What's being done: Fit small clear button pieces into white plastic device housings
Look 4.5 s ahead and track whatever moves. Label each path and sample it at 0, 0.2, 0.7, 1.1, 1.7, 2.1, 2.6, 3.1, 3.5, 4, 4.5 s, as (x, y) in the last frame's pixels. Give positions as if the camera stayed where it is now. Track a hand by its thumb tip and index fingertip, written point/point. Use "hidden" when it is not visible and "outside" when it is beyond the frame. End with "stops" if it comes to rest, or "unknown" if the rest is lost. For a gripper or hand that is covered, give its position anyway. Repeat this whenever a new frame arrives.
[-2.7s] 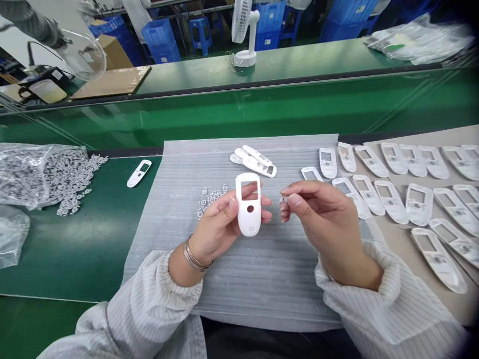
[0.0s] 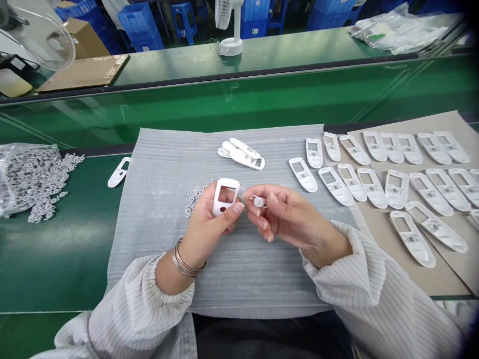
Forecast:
white plastic device housing: (225, 201) (226, 200) (223, 197) (227, 200) (239, 203) (238, 202) (233, 202) (233, 203) (233, 204) (239, 200) (243, 202)
small clear button piece: (258, 201) (261, 202) (254, 203) (241, 203) (240, 208) (237, 208) (232, 211) (233, 212) (233, 213) (237, 211) (240, 210)
left hand: (245, 202)/(237, 192) (245, 200)/(237, 192) (224, 183)/(236, 179) (240, 193)/(231, 174) (251, 204)/(247, 182) (249, 204)/(244, 183) (244, 199)/(241, 184) (245, 204)/(242, 188) (246, 204)/(241, 188) (247, 203)/(246, 182) (244, 205)/(252, 184)
right hand: (264, 196)/(244, 198) (266, 196)/(245, 202) (256, 209)/(248, 200) (242, 209)/(241, 200) (244, 207)/(240, 203) (245, 204)/(239, 203) (242, 207)/(233, 185) (240, 208)/(226, 190) (240, 209)/(226, 190) (244, 203)/(233, 185) (240, 207)/(236, 197)

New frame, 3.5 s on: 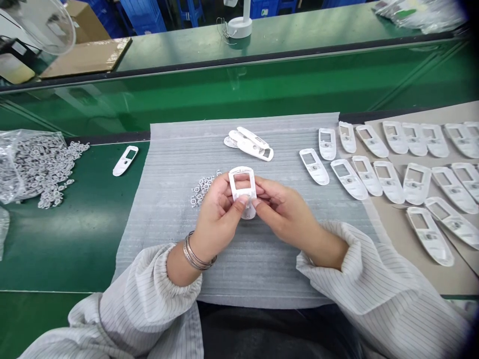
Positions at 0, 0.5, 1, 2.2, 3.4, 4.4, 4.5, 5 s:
white plastic device housing: (243, 192) (250, 189) (253, 192) (395, 229) (405, 231) stops
small clear button piece: (247, 200) (251, 198) (252, 198) (392, 232) hidden (406, 235) stops
white plastic device housing: hidden hidden hidden hidden (258, 169) (247, 180) (257, 194) (253, 200)
stack of white plastic housings: (249, 144) (249, 144) (249, 144) (249, 144) (263, 174) (258, 172) stops
left hand: (255, 194)/(250, 178) (255, 194)/(255, 172) (252, 196)/(261, 175) (240, 187)/(239, 172) (232, 181)/(235, 173) (239, 189)/(243, 187) (239, 196)/(249, 193) (257, 197)/(265, 195)
right hand: (248, 200)/(233, 180) (252, 194)/(240, 175) (248, 197)/(243, 187) (387, 228)/(401, 233) (263, 183)/(259, 158) (259, 190)/(248, 177) (265, 188)/(253, 182) (263, 196)/(257, 164)

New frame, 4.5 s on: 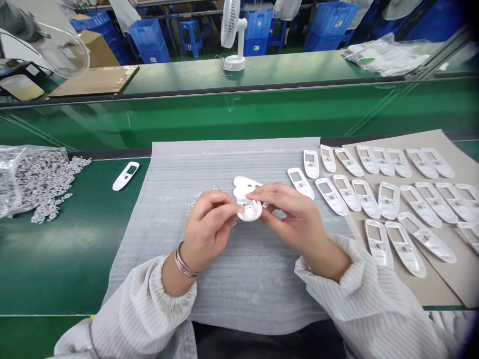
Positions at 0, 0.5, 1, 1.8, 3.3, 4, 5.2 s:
white plastic device housing: (249, 209) (245, 216) (250, 216) (251, 216) (258, 215) (258, 216) hidden
left hand: (233, 211)/(241, 209) (249, 213)/(257, 210) (247, 209)/(265, 214) (254, 214)/(260, 213) (267, 251)/(268, 206) (255, 222)/(268, 219) unknown
right hand: (256, 205)/(245, 198) (254, 211)/(249, 183) (260, 195)/(255, 185) (258, 195)/(257, 188) (266, 188)/(260, 185) (270, 190)/(263, 187) unknown

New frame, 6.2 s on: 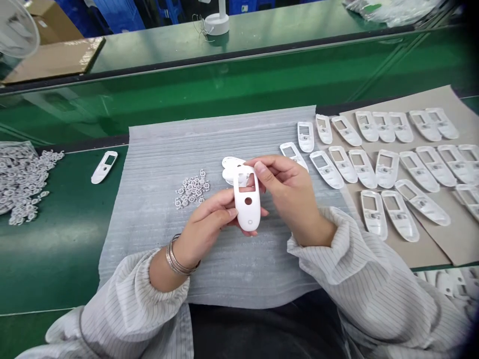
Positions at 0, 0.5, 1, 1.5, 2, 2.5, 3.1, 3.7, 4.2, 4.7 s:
white plastic device housing: (247, 197) (247, 198) (246, 198) (246, 197) (246, 199) (177, 166) (210, 186) (228, 186) stops
small clear button piece: hidden hidden hidden hidden hidden (229, 192) (244, 184) (233, 191) (229, 191) (241, 180)
left hand: (243, 207)/(260, 193) (242, 206)/(261, 192) (242, 205)/(258, 194) (249, 217)/(257, 194) (252, 217)/(254, 196) (186, 171)/(183, 161) (210, 177)/(229, 172) (228, 186)/(230, 170) (236, 189)/(233, 174) (229, 186)/(234, 176)
right hand: (252, 163)/(245, 166) (251, 163)/(245, 167) (251, 164)/(244, 168) (252, 164)/(246, 167) (252, 167)/(245, 171) (237, 189)/(233, 189) (240, 185)/(238, 179) (233, 194)/(232, 190) (234, 191)/(230, 192) (239, 183)/(230, 169)

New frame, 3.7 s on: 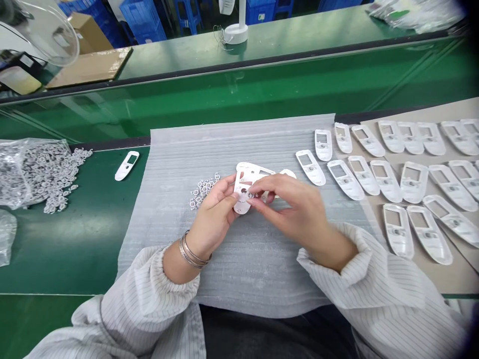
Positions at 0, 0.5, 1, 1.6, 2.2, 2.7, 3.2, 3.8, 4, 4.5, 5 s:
small clear button piece: (249, 195) (244, 195) (257, 186) (251, 196) (264, 199) (273, 202) (271, 200) (243, 195) (244, 193) stops
left hand: (244, 190)/(246, 175) (252, 193)/(248, 179) (245, 190)/(249, 181) (254, 192)/(247, 178) (245, 185)/(245, 179) (245, 186)/(247, 180) (240, 184)/(247, 180) (243, 190)/(250, 179) (246, 193)/(249, 180) (247, 193)/(247, 182) (251, 197)/(247, 182)
right hand: (248, 198)/(248, 194) (249, 195)/(245, 196) (255, 188)/(247, 174) (249, 203)/(246, 188) (263, 207)/(270, 189) (276, 200)/(260, 199) (267, 193)/(255, 192) (248, 193)/(245, 193) (247, 193)/(246, 191) (252, 193)/(247, 193) (252, 194)/(250, 193)

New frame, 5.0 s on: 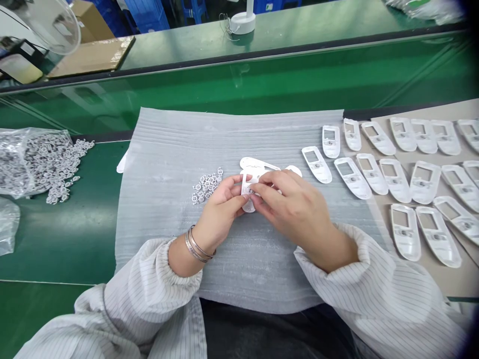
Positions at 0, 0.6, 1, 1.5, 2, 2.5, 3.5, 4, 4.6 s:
left hand: (254, 193)/(251, 177) (259, 190)/(253, 179) (254, 187)/(250, 178) (256, 191)/(257, 185) (259, 190)/(257, 180) (251, 184)/(250, 176) (257, 191)/(258, 181) stops

